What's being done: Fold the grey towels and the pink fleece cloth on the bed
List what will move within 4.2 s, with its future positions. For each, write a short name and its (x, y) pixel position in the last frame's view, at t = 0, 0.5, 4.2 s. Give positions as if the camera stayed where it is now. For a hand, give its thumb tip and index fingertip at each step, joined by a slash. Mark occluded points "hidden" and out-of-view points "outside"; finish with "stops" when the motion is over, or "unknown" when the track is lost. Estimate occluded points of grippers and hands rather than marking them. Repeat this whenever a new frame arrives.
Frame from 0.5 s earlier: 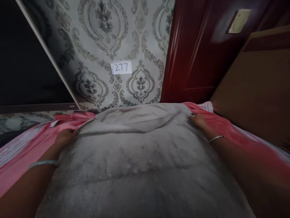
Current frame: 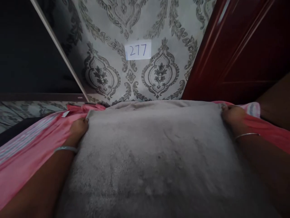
right hand: (223, 107)/(221, 110) (208, 110)/(212, 107) unknown

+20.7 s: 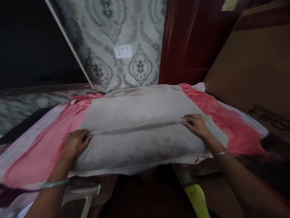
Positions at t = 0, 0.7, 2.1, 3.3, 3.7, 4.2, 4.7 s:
grey fleece towel: (140, 127) (150, 129) (145, 129) (145, 126) (140, 127) stops
left hand: (91, 137)/(90, 136) (73, 144)/(76, 138) (112, 133)/(114, 133) (130, 130)/(130, 129) (133, 127)/(134, 129) (132, 126)/(134, 128) (128, 128)/(130, 129)
right hand: (183, 122)/(181, 120) (187, 125)/(186, 124) (162, 125)/(161, 122) (139, 127)/(139, 128) (140, 127)/(139, 128) (171, 122)/(170, 122) (191, 120)/(189, 120)

